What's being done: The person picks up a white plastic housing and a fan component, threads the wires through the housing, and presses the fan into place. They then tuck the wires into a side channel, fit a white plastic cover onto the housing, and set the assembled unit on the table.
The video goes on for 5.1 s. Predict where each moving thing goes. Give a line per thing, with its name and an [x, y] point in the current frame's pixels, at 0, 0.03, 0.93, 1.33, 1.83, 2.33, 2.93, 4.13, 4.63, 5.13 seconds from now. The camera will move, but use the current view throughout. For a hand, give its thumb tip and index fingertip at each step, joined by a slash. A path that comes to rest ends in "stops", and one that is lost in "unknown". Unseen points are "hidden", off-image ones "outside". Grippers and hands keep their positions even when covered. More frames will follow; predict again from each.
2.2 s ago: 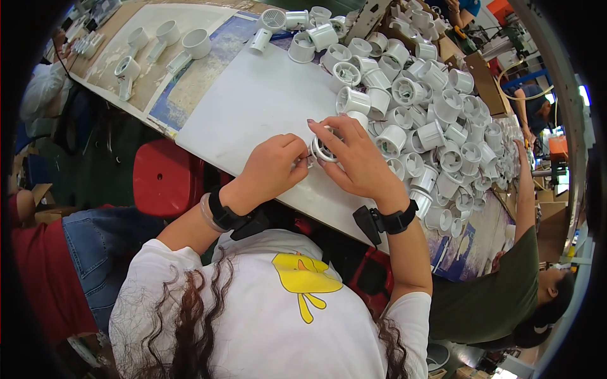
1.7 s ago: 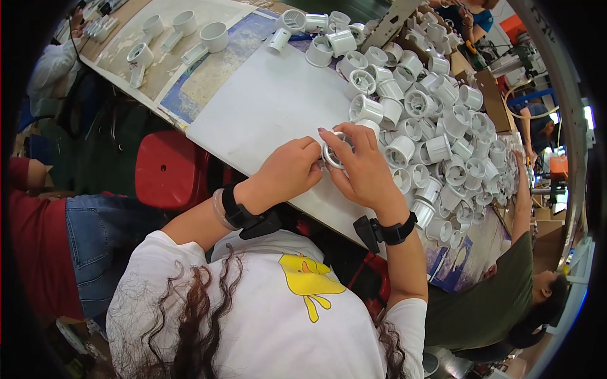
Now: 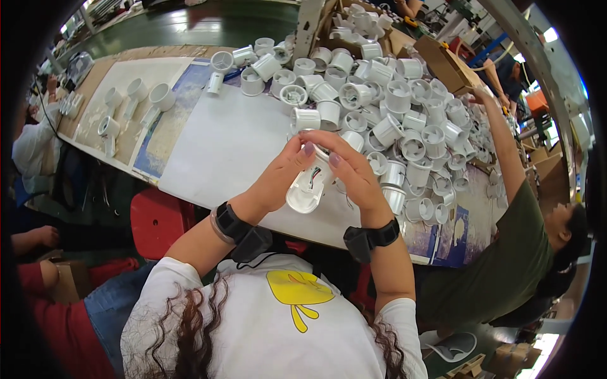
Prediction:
white plastic fan housing with handle: [309, 178] [312, 178] [304, 158] [302, 157] [309, 159] [310, 160] [314, 170] [328, 197] stops
left hand: [308, 145]/[325, 140] [311, 146]/[326, 140] [313, 145]/[308, 122] [310, 145]/[302, 124] [318, 150]/[307, 127] [317, 153]/[306, 128] [320, 151]/[314, 139] [331, 213]/[346, 183] [333, 214]/[345, 178] [334, 217]/[342, 174]
right hand: [333, 166]/[308, 139] [335, 162]/[310, 139] [332, 190]/[334, 172] [332, 179]/[331, 168] [330, 175]/[330, 165] [331, 169]/[332, 167] [332, 170]/[331, 176] [353, 162]/[350, 155] [345, 191]/[342, 184] [346, 182]/[344, 178]

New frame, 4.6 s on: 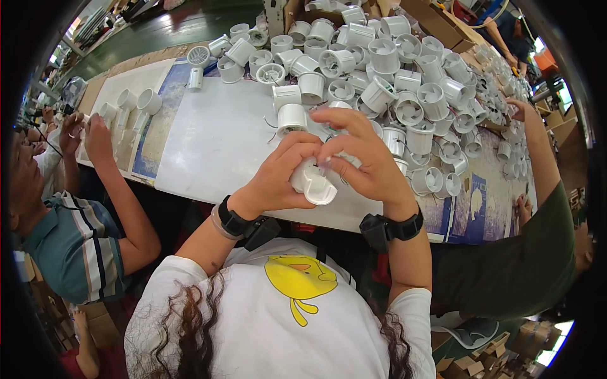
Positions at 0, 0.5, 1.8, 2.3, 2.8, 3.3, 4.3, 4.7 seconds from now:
white plastic fan housing with handle: [311, 176] [310, 177] [332, 170] [331, 171] [332, 171] [331, 168] [334, 158] [339, 148]
left hand: [322, 194]/[325, 153] [323, 197]/[321, 148] [344, 183]/[317, 112] [344, 184]/[321, 117] [348, 190]/[332, 117] [346, 185]/[325, 115] [348, 181]/[330, 110] [338, 161]/[338, 108]
right hand: [325, 167]/[320, 160] [324, 157]/[320, 152] [336, 143]/[328, 140] [332, 142]/[326, 142] [335, 141]/[327, 140] [331, 137]/[323, 134] [341, 131]/[332, 125] [360, 137]/[347, 125]

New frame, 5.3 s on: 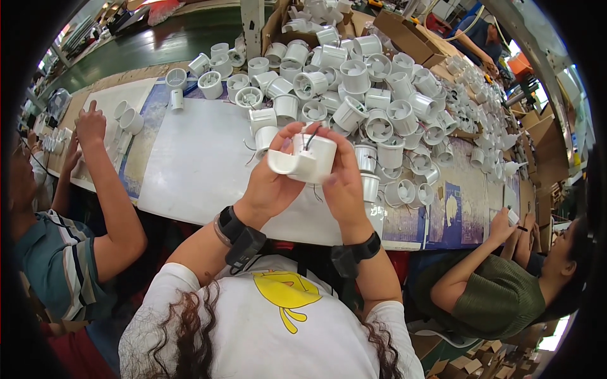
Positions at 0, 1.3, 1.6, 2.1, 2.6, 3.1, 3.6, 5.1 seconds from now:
white plastic fan housing with handle: [307, 158] [306, 154] [310, 165] [318, 174] [316, 171] [307, 183] [299, 165] [309, 155]
left hand: [286, 143]/[302, 126] [306, 168]/[299, 121] [293, 156]/[308, 125] [300, 159]/[304, 147] [298, 169]/[303, 138] [291, 171]/[294, 152] [279, 150]/[292, 132] [254, 130]/[263, 108]
right hand: [343, 166]/[328, 133] [305, 188]/[322, 133] [295, 189]/[323, 132] [296, 177]/[315, 146] [301, 185]/[315, 142] [318, 175]/[309, 153] [318, 173]/[317, 139] [298, 183]/[318, 136]

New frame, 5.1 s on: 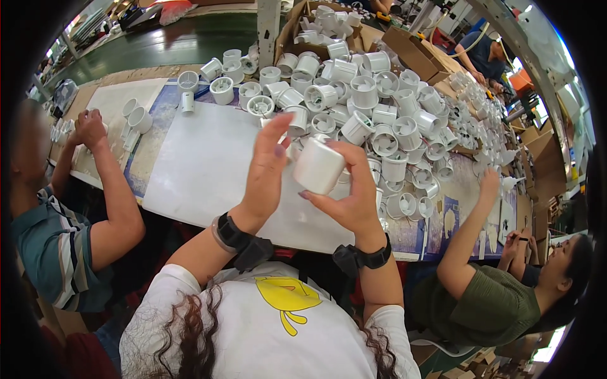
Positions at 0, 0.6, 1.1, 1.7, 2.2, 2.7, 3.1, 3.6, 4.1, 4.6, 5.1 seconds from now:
white plastic fan housing with handle: [318, 166] [309, 178] [307, 172] [303, 176] [302, 179] [269, 202] [191, 130] [161, 133] stops
white plastic fan housing with grille: [188, 83] [188, 83] [188, 83] [188, 83] [188, 83] [188, 83] [188, 83] [188, 83] [194, 66] [254, 155] [271, 162]
left hand: [267, 138]/[277, 117] [289, 157]/[303, 155] [306, 170]/[312, 146] [288, 164]/[294, 141] [285, 160]/[299, 140] [265, 153]/[305, 150] [231, 177]/[243, 173] [230, 193]/[232, 183] [235, 196]/[236, 187] [266, 175]/[279, 152] [276, 188]/[275, 157]
right hand: [307, 192]/[329, 148] [299, 180]/[314, 152] [304, 193]/[323, 150] [302, 198]/[317, 151] [324, 184]/[318, 166] [298, 220]/[279, 168] [195, 134]/[199, 107] [181, 116]/[183, 105] [198, 82]/[192, 79] [290, 193]/[282, 180] [292, 209]/[280, 181]

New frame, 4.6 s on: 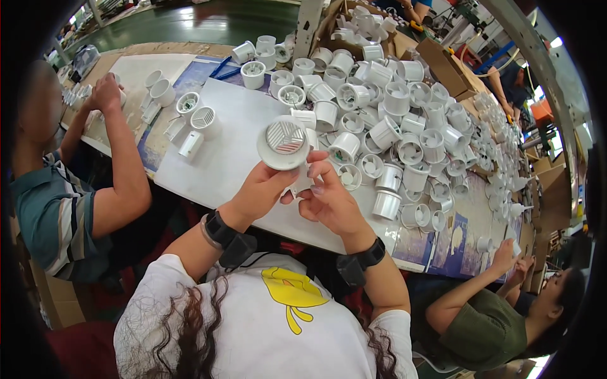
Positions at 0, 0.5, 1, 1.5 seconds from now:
white plastic fan housing with grille: [284, 145] [298, 155] [247, 152] [293, 147]
left hand: [293, 167]/[308, 146] [299, 182]/[303, 150] [225, 170]/[232, 139] [285, 187]/[294, 150]
right hand: [314, 188]/[308, 174] [314, 204]/[308, 174] [352, 208]/[342, 197] [336, 187]/[342, 163]

